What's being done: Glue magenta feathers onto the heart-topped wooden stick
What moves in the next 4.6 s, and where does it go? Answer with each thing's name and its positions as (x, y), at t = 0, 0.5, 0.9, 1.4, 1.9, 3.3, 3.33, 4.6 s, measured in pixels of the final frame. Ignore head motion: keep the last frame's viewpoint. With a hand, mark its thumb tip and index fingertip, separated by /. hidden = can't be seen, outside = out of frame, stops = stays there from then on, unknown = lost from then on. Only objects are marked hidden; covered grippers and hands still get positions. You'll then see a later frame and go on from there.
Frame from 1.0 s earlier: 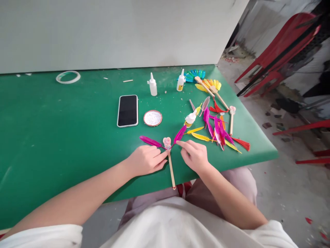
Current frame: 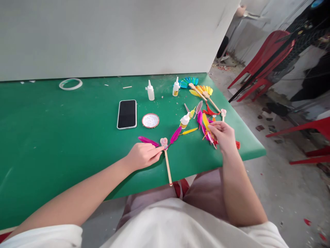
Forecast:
magenta feather: (209, 127) (209, 127) (209, 127) (209, 127) (210, 126) (241, 118) (239, 118) (215, 116)
yellow feather: (206, 123) (204, 131) (204, 130) (216, 125) hidden (227, 124) stops
left hand: (159, 152)/(164, 149) (160, 151)/(165, 149) (161, 151)/(166, 148) (162, 152)/(165, 150) (162, 152)/(166, 150) (162, 151)/(165, 150) (164, 151)/(167, 149) (203, 135)/(200, 131)
right hand: (209, 126)/(211, 126) (213, 129)/(215, 130) (205, 139)/(213, 143) (212, 136)/(215, 140) (208, 134)/(212, 128) (241, 117)/(243, 116) (240, 117)/(242, 116) (215, 116)/(215, 115)

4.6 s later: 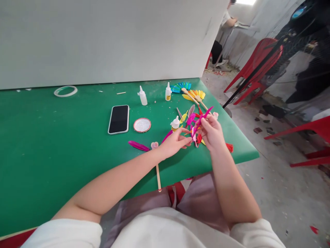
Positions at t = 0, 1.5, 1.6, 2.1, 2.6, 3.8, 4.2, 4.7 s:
magenta feather: (190, 119) (190, 119) (190, 119) (190, 119) (190, 119) (199, 119) (203, 116) (170, 136)
magenta feather: hidden (200, 127) (201, 127) (204, 124) (191, 132) (231, 110) (215, 123) (202, 120)
magenta feather: (202, 119) hidden hidden hidden hidden (191, 145) stops
light pink feather: hidden (195, 135) (195, 135) (200, 141) stops
left hand: (192, 138)/(190, 135) (197, 151)/(197, 143) (197, 151)/(198, 142) (200, 154)/(201, 143) (201, 154)/(199, 152) (191, 122)/(192, 119) (195, 125)/(200, 110) (174, 141)/(170, 141)
right hand: (202, 120)/(202, 118) (196, 130)/(199, 135) (198, 131)/(200, 135) (204, 131)/(205, 133) (196, 137)/(197, 140) (232, 108)/(231, 108) (213, 120)/(214, 121) (193, 123)/(192, 121)

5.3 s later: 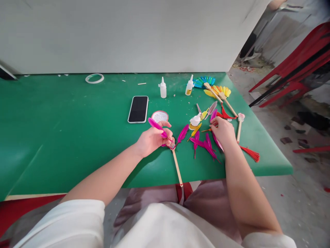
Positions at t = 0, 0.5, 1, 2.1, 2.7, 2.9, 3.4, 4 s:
white glue bottle with yellow label: (195, 121) (195, 121) (195, 122) (197, 112) (193, 115) (193, 115) (198, 115) (197, 119)
magenta feather: (157, 127) (159, 128) (164, 152) (168, 147) (167, 148) (168, 148) (167, 148) (166, 141)
left hand: (164, 132)/(169, 127) (167, 126)/(170, 126) (168, 149)/(176, 142) (169, 148)/(176, 146) (169, 148)/(175, 147) (169, 148)/(175, 146) (170, 148)/(176, 147) (166, 139)/(173, 137)
right hand: (212, 126)/(211, 124) (211, 125)/(211, 118) (191, 128)/(194, 121) (200, 112)/(200, 109) (196, 114)/(195, 113) (197, 114)/(196, 114) (202, 111)/(200, 111) (206, 105)/(195, 110)

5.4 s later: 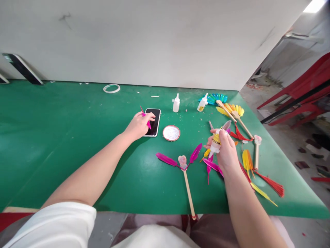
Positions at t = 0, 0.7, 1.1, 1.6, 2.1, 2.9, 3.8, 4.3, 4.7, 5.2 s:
white glue bottle with yellow label: (216, 143) (216, 143) (215, 143) (216, 144) (209, 155) (214, 145) (206, 129) (198, 131) (197, 131) (195, 132)
magenta feather: (147, 121) (144, 116) (144, 116) (144, 113) (178, 147) (183, 155) (174, 171) (174, 172) stops
left hand: (146, 123)/(155, 117) (145, 118)/(153, 118) (147, 119)/(154, 118) (144, 113)/(151, 109) (187, 150)/(191, 150) (184, 158)/(197, 153) (176, 169)/(186, 170) (178, 169)/(185, 166) (178, 170)/(186, 169) (178, 171)/(186, 170)
right hand: (221, 129)/(212, 132) (220, 129)/(212, 131) (221, 130)/(213, 132) (221, 129)/(212, 131) (189, 155)/(201, 151) (198, 144)/(205, 143) (200, 127)/(197, 120) (208, 118)/(194, 127) (206, 118)/(193, 128) (203, 120)/(191, 130)

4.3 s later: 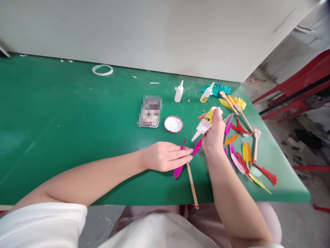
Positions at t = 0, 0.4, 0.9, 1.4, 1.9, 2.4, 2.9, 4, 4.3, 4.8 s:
white glue bottle with yellow label: (207, 122) (205, 122) (203, 123) (203, 124) (204, 124) (205, 123) (208, 122) (205, 121) (202, 122) (219, 113)
magenta feather: (179, 164) (180, 166) (179, 166) (179, 166) (179, 166) (179, 166) (179, 166) (179, 167) (179, 166) (171, 140)
left hand: (184, 161)/(191, 158) (183, 163)/(192, 162) (184, 163)/(192, 162) (184, 163)/(192, 162) (184, 163)/(191, 162) (183, 163)/(192, 163) (183, 162)/(191, 162) (181, 162)/(191, 163) (181, 163)/(191, 162) (173, 139)/(183, 136)
right hand: (220, 108)/(202, 118) (217, 109)/(200, 119) (214, 111)/(199, 121) (213, 113)/(199, 121) (213, 113)/(199, 121) (216, 113)/(200, 119) (219, 113)/(203, 119) (213, 109)/(201, 118) (212, 108)/(199, 119) (219, 116)/(222, 112)

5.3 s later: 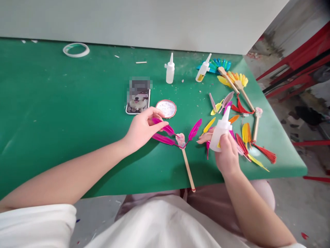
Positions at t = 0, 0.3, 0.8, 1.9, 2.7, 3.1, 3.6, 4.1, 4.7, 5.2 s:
white glue bottle with yellow label: (221, 133) (209, 142) (201, 146) (193, 150) (185, 153) (192, 152) (191, 152) (185, 151) stops
magenta feather: (164, 127) (166, 132) (166, 132) (164, 134) stops
left hand: (169, 124)/(163, 117) (170, 128)/(166, 122) (169, 129)/(167, 123) (167, 124)/(167, 117) (168, 134)/(168, 125) (166, 116)/(167, 122) (168, 135)/(170, 126) stops
right hand: (223, 134)/(210, 133) (206, 148)/(195, 141) (197, 154)/(189, 143) (190, 160)/(185, 149) (181, 161)/(182, 147) (188, 160)/(186, 149) (188, 161)/(185, 149) (182, 159)/(181, 146) stops

